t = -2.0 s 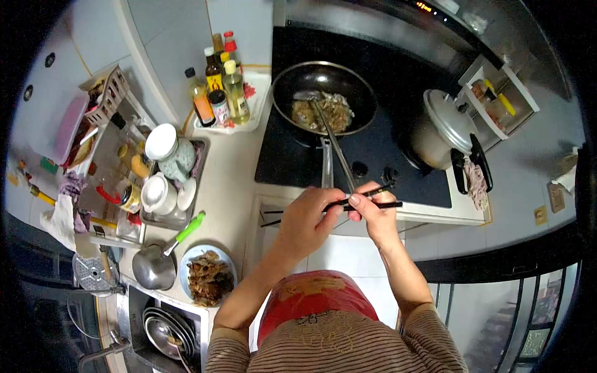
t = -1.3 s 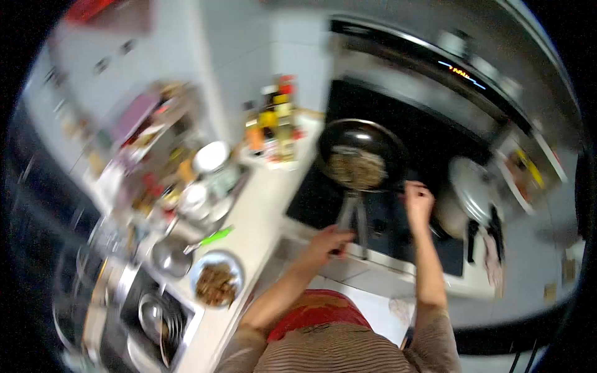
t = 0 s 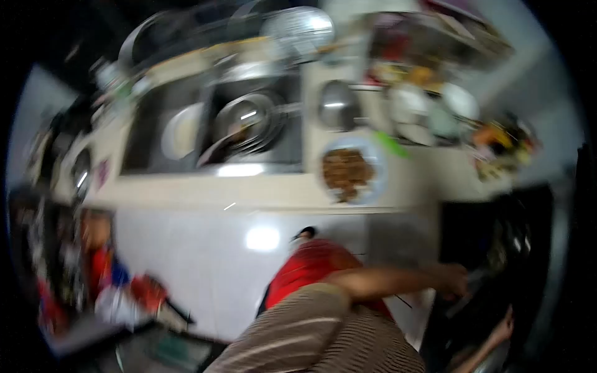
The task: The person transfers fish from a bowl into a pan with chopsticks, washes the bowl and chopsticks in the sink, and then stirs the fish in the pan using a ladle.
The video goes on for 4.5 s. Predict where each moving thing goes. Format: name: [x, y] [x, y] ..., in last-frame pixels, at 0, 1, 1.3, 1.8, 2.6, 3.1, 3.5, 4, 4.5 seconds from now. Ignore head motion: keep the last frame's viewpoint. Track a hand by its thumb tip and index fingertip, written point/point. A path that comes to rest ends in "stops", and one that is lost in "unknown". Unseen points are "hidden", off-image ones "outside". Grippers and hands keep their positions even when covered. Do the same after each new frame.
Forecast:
black frying pan: [504, 248] [519, 254] [521, 254] [524, 257] [525, 256] [528, 254] stops
pair of black chopsticks: hidden [493, 299] [494, 294] [498, 305] [507, 294] [507, 278] [508, 300] [505, 304] [509, 291]
left hand: [461, 295]/[461, 294] [449, 284]/[452, 279] [457, 279]/[459, 276] [467, 272]/[468, 273] [473, 257]/[470, 259] [478, 258]/[474, 259] [472, 257]/[469, 259] stops
right hand: [509, 311]/[508, 308] [497, 309]/[495, 310] [497, 303]/[496, 305] [502, 311]/[500, 313] [512, 301]/[507, 304] [512, 287]/[508, 289] [514, 304]/[512, 305] [509, 310]/[506, 312] [514, 298]/[511, 300]

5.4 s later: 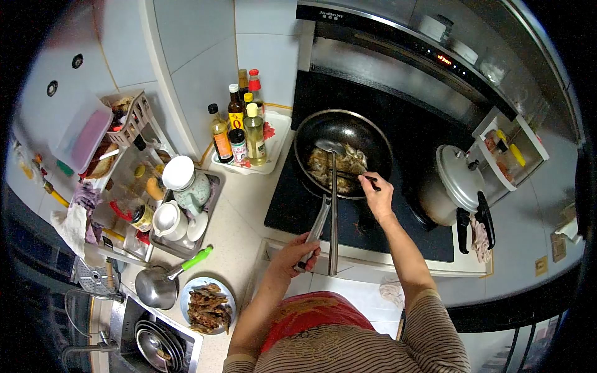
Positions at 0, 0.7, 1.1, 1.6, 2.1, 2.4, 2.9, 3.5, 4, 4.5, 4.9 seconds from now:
pair of black chopsticks: [354, 177] [370, 197] [375, 213] [387, 215] [391, 204] [383, 208] [377, 206] [383, 203] [374, 190] [235, 236] [197, 283]
left hand: [317, 243]/[318, 241] [318, 235]/[322, 234] [321, 242]/[323, 244] [314, 242]/[319, 238] [314, 250]/[317, 243] [318, 252]/[321, 242] [318, 241]/[322, 235] [305, 224]/[309, 223] [288, 218]/[277, 208] [255, 256]/[254, 245] [209, 299]/[197, 287]
right hand: [361, 178]/[364, 175] [374, 204]/[377, 200] [377, 220]/[380, 214] [385, 219]/[387, 214] [396, 201]/[395, 202] [388, 205]/[388, 206] [380, 206]/[381, 204] [378, 209]/[382, 205] [371, 221]/[375, 214] [335, 255]/[339, 225] [359, 236]/[361, 212]

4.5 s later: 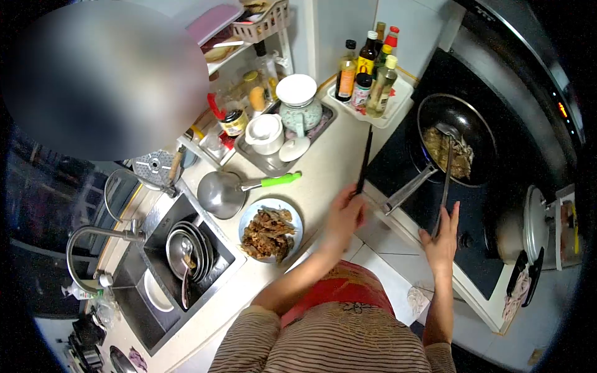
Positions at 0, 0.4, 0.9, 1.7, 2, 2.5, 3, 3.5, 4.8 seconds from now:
black frying pan: [457, 140] [457, 140] [457, 140] [457, 140] [458, 140] [460, 141] [455, 139] [447, 140] [445, 140]
pair of black chopsticks: [364, 168] [286, 202] [340, 207] [336, 212] stops
long metal ladle: [447, 181] [458, 183] [506, 192] [506, 188] [504, 185] [518, 197] [527, 208] [516, 211] [506, 200]
left hand: [360, 198]/[362, 187] [285, 225]/[278, 206] [329, 206]/[337, 200] [338, 209]/[342, 196] [408, 191]/[412, 197] [437, 194]/[437, 188] [434, 192]/[435, 187] [418, 212]/[422, 202] [420, 205]/[429, 202]
right hand: [426, 232]/[443, 206] [450, 226]/[460, 205] [473, 235]/[481, 217] [487, 231]/[490, 219] [485, 230]/[490, 214] [486, 242]/[490, 227] [485, 247]/[490, 229] [479, 251]/[485, 233] [470, 237]/[477, 221]

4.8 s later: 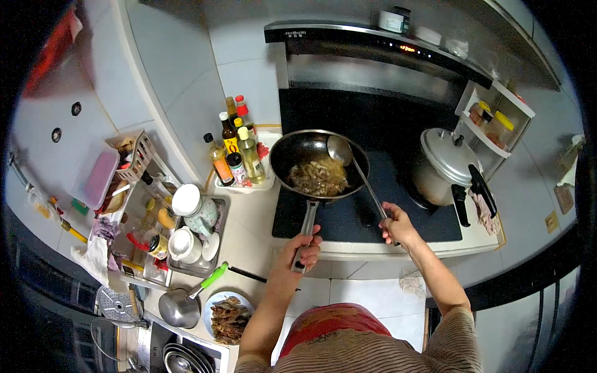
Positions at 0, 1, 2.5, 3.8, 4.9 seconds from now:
long metal ladle: [368, 186] [364, 183] [353, 183] [352, 181] [356, 179]
right hand: [383, 223]/[383, 206] [388, 232]/[385, 204] [372, 218]/[373, 200] stops

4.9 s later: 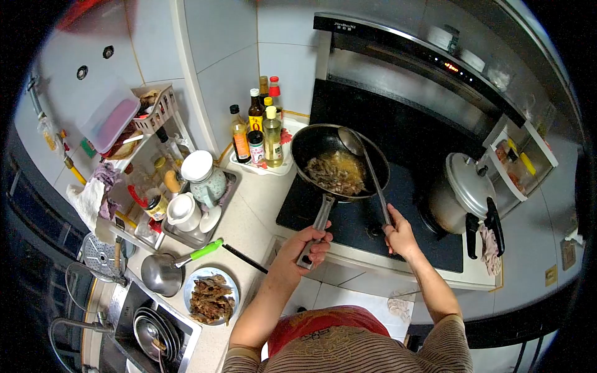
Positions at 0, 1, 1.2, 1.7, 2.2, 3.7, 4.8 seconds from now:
long metal ladle: [376, 183] [372, 182] [368, 184] [358, 188] [360, 186] [364, 192] [368, 180]
right hand: [387, 229]/[390, 206] [385, 224]/[388, 204] [378, 225]/[383, 205] [376, 238]/[376, 214] [377, 234]/[378, 210] [394, 226]/[387, 210] [393, 234]/[391, 210]

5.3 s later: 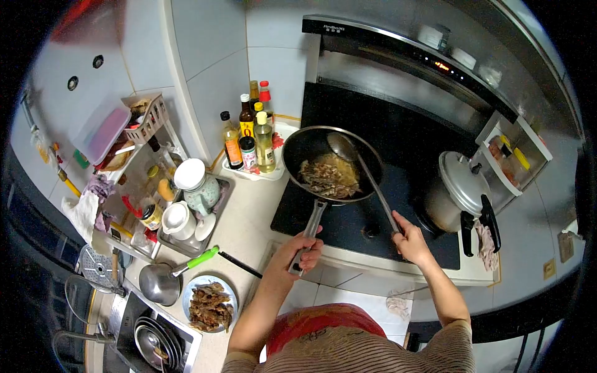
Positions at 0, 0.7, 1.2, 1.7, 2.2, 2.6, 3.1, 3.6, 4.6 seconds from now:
black frying pan: [333, 164] [320, 162] [318, 160] [320, 160] [324, 159] [324, 158] [326, 160] stops
long metal ladle: [374, 185] [358, 198] [349, 197] [358, 196] [357, 190] [375, 208] [363, 207] [366, 200] [364, 201]
batch of small fried fish: [329, 176] [319, 179] [314, 176] [318, 178] [322, 176] [322, 165] [327, 169] [325, 175] [325, 175]
left hand: [312, 241]/[318, 230] [310, 250]/[315, 234] [296, 242]/[306, 227] [297, 241]/[305, 228] [297, 241]/[305, 228] [297, 241]/[307, 228] [302, 239]/[309, 228] stops
right hand: [397, 236]/[396, 213] [391, 253]/[388, 229] [383, 253]/[377, 227] [400, 243]/[396, 222] [399, 237]/[393, 215] [433, 266]/[427, 242] [411, 257]/[402, 231] [401, 246]/[397, 226] [404, 257]/[399, 234]

